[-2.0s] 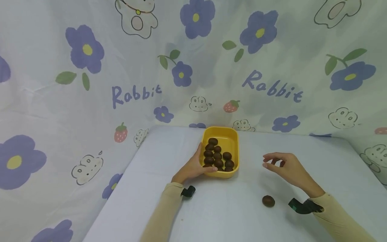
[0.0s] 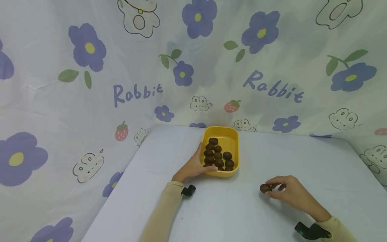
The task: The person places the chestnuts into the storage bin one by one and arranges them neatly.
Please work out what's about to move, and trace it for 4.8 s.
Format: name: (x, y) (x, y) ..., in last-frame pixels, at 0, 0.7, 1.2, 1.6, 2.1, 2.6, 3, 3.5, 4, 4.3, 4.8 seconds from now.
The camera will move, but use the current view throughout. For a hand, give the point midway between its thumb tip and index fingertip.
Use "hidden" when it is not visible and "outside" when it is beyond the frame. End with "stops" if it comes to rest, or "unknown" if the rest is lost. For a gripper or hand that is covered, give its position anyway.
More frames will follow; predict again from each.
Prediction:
brown chestnut: (265, 188) (258, 164) (249, 147) (240, 139) (231, 134) (227, 134) (226, 135) (223, 137) (222, 139) (223, 140) (223, 143)
right hand: (259, 192) (253, 167) (244, 149) (235, 140) (226, 135) (221, 135) (221, 135) (218, 137) (217, 140) (217, 141) (219, 146)

